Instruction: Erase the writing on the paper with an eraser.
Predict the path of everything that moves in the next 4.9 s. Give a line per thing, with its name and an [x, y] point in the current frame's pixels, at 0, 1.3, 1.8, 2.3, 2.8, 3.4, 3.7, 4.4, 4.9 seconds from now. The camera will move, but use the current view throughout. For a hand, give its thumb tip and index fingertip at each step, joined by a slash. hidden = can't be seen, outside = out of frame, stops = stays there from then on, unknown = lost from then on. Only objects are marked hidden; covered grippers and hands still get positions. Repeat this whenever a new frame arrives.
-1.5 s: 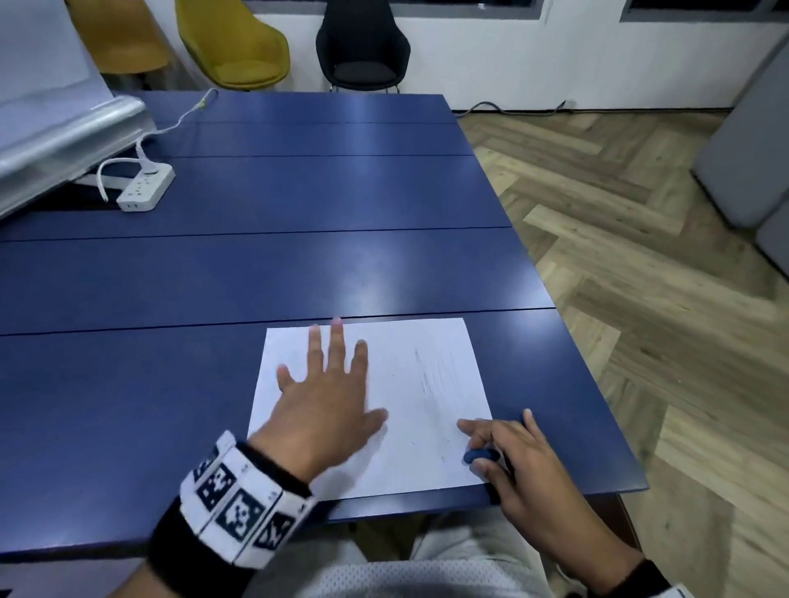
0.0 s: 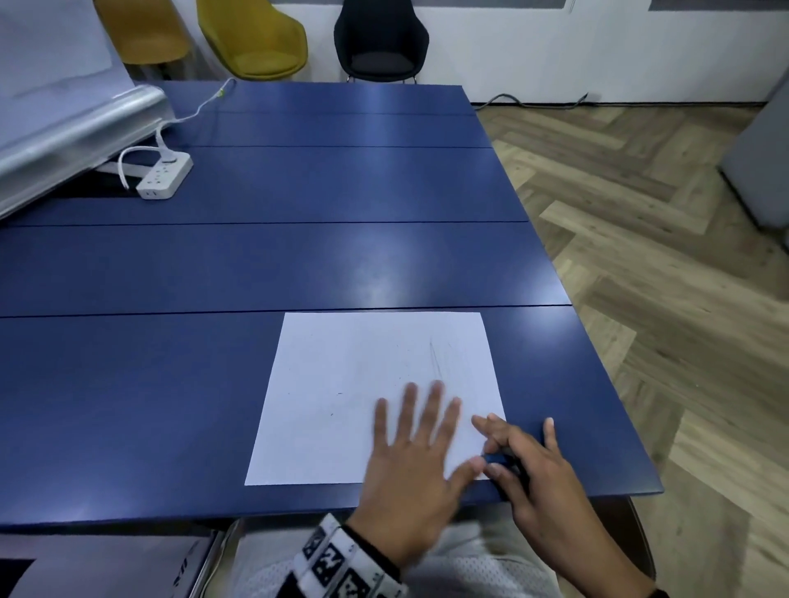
small blue eraser: [496, 460] [491, 459] [487, 451] [443, 331] [433, 326] [437, 325] [437, 325] [435, 368] [434, 359]
left hand: [471, 460]/[442, 425] [454, 416]/[455, 358] [417, 407]/[411, 325] [414, 409]/[414, 320] stops
right hand: [492, 461]/[471, 423] [485, 463]/[470, 423] [479, 452]/[480, 453] [444, 330]/[446, 331] [438, 332]/[439, 330] [442, 330]/[443, 326] [442, 331]/[442, 326] [442, 379]/[438, 371] [438, 366]/[439, 364]

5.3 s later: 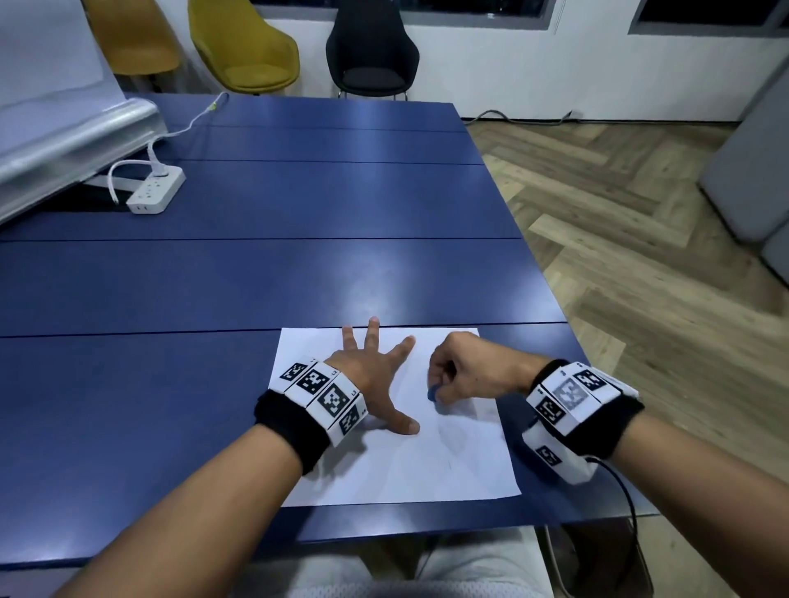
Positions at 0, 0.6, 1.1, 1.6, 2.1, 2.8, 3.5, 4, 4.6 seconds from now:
small blue eraser: [434, 393] [442, 437] [449, 444] [436, 392] [440, 409] [441, 410] [450, 422] [446, 405] [427, 355]
right hand: [438, 402]/[437, 399] [449, 446]/[443, 442] [454, 451]/[451, 445] [441, 398]/[439, 395] [448, 416]/[442, 414] [448, 417]/[445, 413] [458, 425]/[452, 424] [456, 413]/[447, 408] [428, 361]/[428, 357]

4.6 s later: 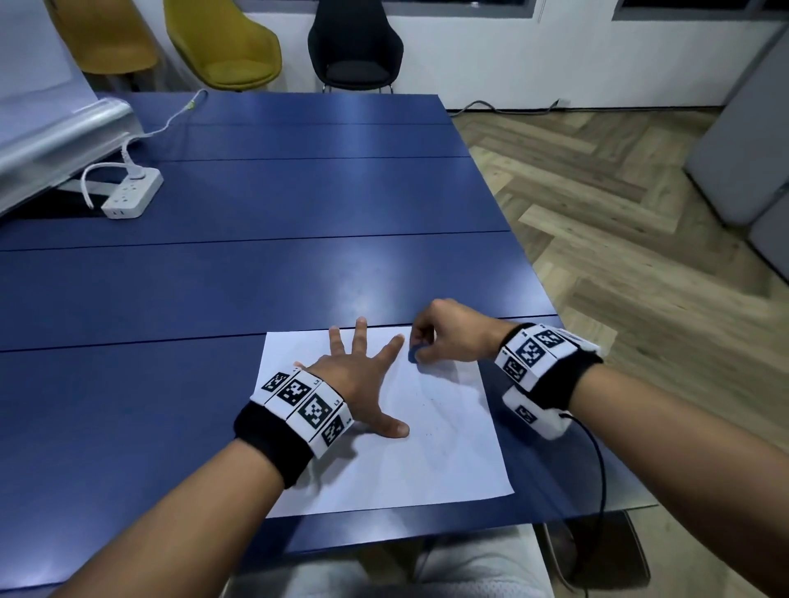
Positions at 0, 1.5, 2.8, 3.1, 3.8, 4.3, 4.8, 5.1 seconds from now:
small blue eraser: [417, 354] [433, 386] [448, 433] [437, 386] [429, 364] [428, 378] [438, 388] [438, 393]
left hand: [404, 442]/[400, 338] [398, 447]/[403, 343] [395, 450]/[403, 345] [391, 453]/[410, 368] [415, 478]/[411, 356] stops
right hand: [418, 360]/[418, 356] [440, 392]/[434, 389] [453, 440]/[449, 432] [437, 393]/[436, 389] [430, 371]/[431, 367] [435, 381]/[432, 378] [442, 394]/[437, 388] [443, 400]/[439, 392]

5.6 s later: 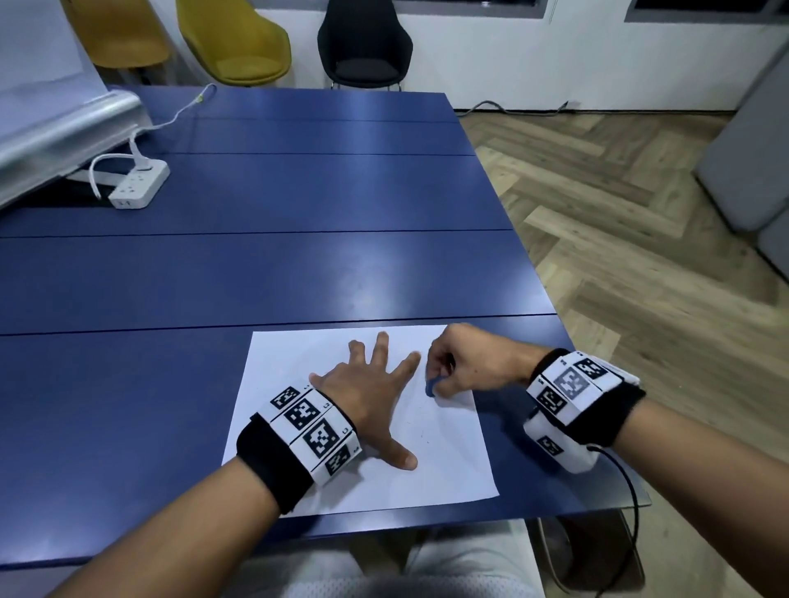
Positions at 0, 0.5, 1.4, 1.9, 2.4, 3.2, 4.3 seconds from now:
small blue eraser: [434, 386] [438, 452] [433, 457] [435, 389] [427, 363] [435, 371] [438, 348]
right hand: [438, 394]/[434, 392] [443, 456]/[434, 450] [441, 469]/[431, 461] [437, 398]/[430, 394] [431, 373]/[428, 368] [438, 374]/[434, 370] [442, 352]/[442, 347]

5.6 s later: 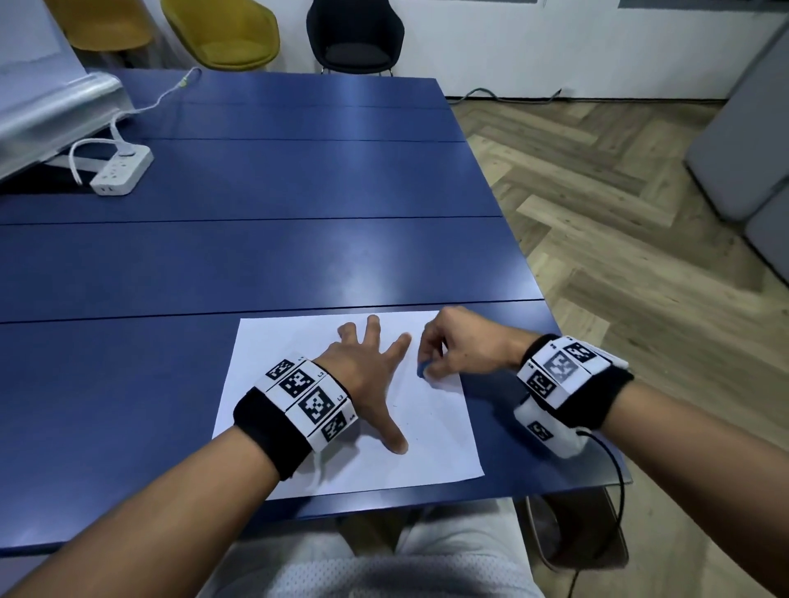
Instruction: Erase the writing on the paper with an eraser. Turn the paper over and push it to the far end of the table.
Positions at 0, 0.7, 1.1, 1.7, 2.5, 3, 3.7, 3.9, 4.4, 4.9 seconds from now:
white sheet of paper: [345, 398] [345, 397] [344, 399] [345, 396] [344, 399] [343, 397] [347, 399] [348, 394] [328, 309] [310, 263]
small blue eraser: [424, 369] [430, 407] [443, 404] [426, 358] [420, 353] [484, 346] [483, 348] stops
left hand: [397, 452]/[407, 332] [398, 452]/[406, 332] [396, 453]/[406, 333] [395, 453]/[406, 334] [396, 454]/[386, 330] [394, 447]/[382, 326] [246, 335]/[252, 311] [246, 322]/[240, 326] [198, 263]/[192, 271] [152, 236]/[148, 242]
right hand: [431, 377]/[425, 373] [436, 416]/[428, 413] [451, 418]/[444, 410] [432, 359]/[432, 348] [425, 359]/[426, 355] [483, 350]/[490, 342] [446, 337]/[442, 328] [447, 333]/[443, 315] [443, 274]/[450, 265] [450, 266]/[470, 274]

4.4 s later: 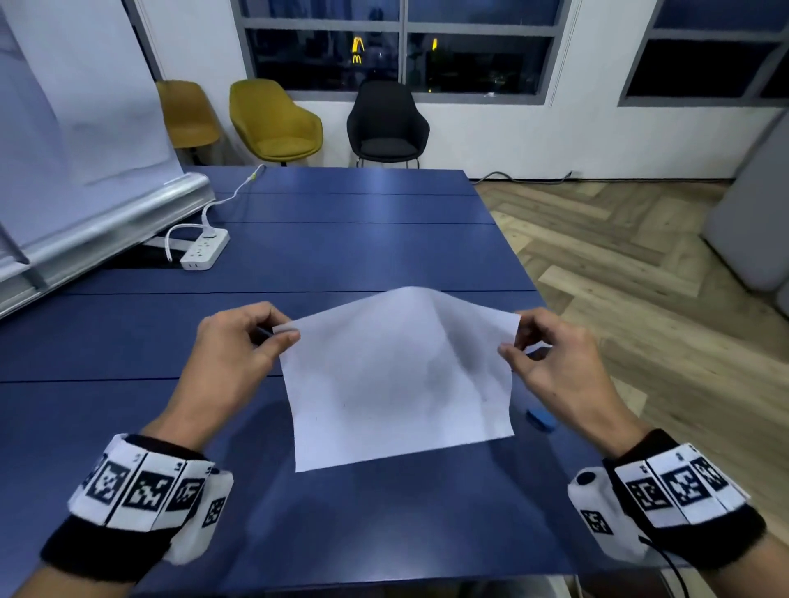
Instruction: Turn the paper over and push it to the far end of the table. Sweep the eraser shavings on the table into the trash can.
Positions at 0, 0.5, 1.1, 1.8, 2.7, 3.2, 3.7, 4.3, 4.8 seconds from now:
white sheet of paper: [404, 376] [396, 336] [390, 310] [391, 302] [397, 319] stops
small blue eraser: [541, 419] [541, 419] [491, 358] [456, 316] [455, 325] stops
left hand: [297, 334]/[295, 342] [273, 313]/[274, 319] [285, 243]/[284, 246] [333, 250]/[326, 254] [309, 415]/[261, 377] [405, 433]/[368, 390] [446, 453]/[382, 456] [334, 430]/[278, 397] [438, 403]/[389, 362]
right hand: [500, 347]/[509, 339] [508, 340]/[528, 348] [533, 426]/[541, 412] [463, 319]/[462, 320] [480, 380]/[485, 370] [470, 486]/[474, 476] [520, 503]/[521, 494] [526, 515]/[526, 503] [532, 518]/[529, 500]

